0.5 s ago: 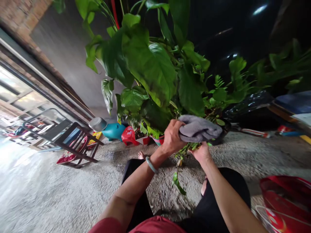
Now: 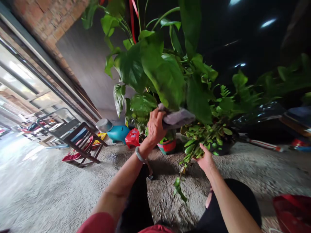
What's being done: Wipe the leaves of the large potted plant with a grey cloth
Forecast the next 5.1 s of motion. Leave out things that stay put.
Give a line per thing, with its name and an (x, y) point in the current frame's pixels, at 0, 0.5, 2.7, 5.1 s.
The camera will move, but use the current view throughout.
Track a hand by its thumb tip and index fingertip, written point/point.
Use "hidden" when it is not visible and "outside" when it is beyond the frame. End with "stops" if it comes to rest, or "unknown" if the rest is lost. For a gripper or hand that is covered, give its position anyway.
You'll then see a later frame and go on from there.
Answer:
grey cloth with yellow underside: (177, 118) (165, 153) hidden (154, 131)
left hand: (168, 125)/(166, 116) (160, 158)/(157, 151) unknown
right hand: (199, 143)/(198, 144) (199, 157)/(205, 157) (169, 137)/(173, 135) (164, 131)/(164, 130)

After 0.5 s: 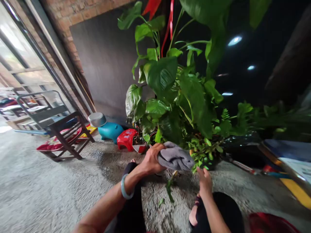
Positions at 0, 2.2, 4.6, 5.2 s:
grey cloth with yellow underside: (175, 157) hidden (160, 136) (164, 143)
right hand: (197, 167)/(201, 168) (174, 144)/(178, 142) (166, 137)/(165, 136) (161, 160)/(161, 155)

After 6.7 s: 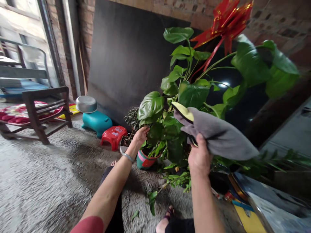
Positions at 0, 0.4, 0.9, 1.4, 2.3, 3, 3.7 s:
grey cloth with yellow underside: (214, 133) (211, 139) (210, 136) (212, 140) (173, 152) (187, 132) (219, 131)
left hand: (148, 126)/(147, 127) (140, 121)/(142, 123) (150, 136)/(147, 138) (153, 140)/(150, 142) unknown
right hand: (195, 136)/(203, 130) (194, 143)/(203, 134) (197, 138)/(205, 131) (193, 141)/(206, 135) (167, 152)/(173, 150) (178, 132)/(187, 127) (195, 134)/(202, 131)

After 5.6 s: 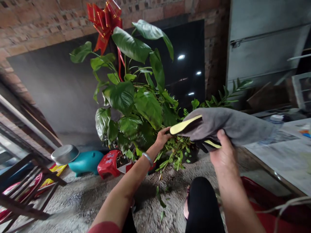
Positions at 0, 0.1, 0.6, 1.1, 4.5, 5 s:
grey cloth with yellow underside: (221, 127) (220, 120) (210, 129) (197, 134) (214, 145) (179, 191)
left hand: (172, 137)/(172, 130) (175, 133)/(174, 127) (160, 141)/(159, 132) (159, 140)/(159, 133) (166, 156)/(164, 157) unknown
right hand: (217, 130)/(218, 128) (217, 121)/(219, 120) (208, 129)/(212, 132) (196, 135)/(201, 137) (210, 149)/(212, 151) (185, 194)/(184, 192)

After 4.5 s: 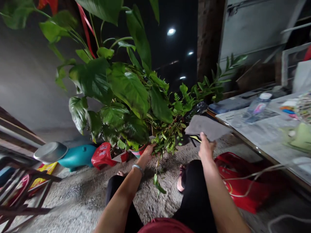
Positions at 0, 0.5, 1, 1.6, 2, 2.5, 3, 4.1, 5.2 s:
grey cloth with yellow underside: (205, 128) (172, 175) (224, 84) (176, 74) (194, 133) (183, 91) (197, 93) (166, 124) (158, 139)
right hand: (200, 133)/(203, 134) (177, 177)/(176, 175) (221, 102)/(223, 94) (178, 89)/(184, 83) (197, 138)/(197, 136) (187, 100)/(189, 99) (194, 99)/(192, 99) (168, 126)/(172, 123) (162, 130)/(164, 128)

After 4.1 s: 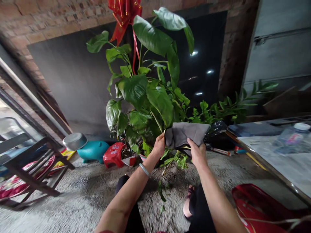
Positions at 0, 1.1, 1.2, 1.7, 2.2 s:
grey cloth with yellow underside: (186, 135) (176, 147) (188, 140) (177, 162) (155, 153)
left hand: (171, 136)/(171, 135) (162, 134)/(165, 134) (160, 134)/(164, 133) (160, 141)/(161, 137) (155, 165)/(149, 156)
right hand: (187, 137)/(191, 136) (182, 140)/(183, 138) (191, 137)/(195, 133) (182, 159)/(184, 157) (157, 161)/(160, 150)

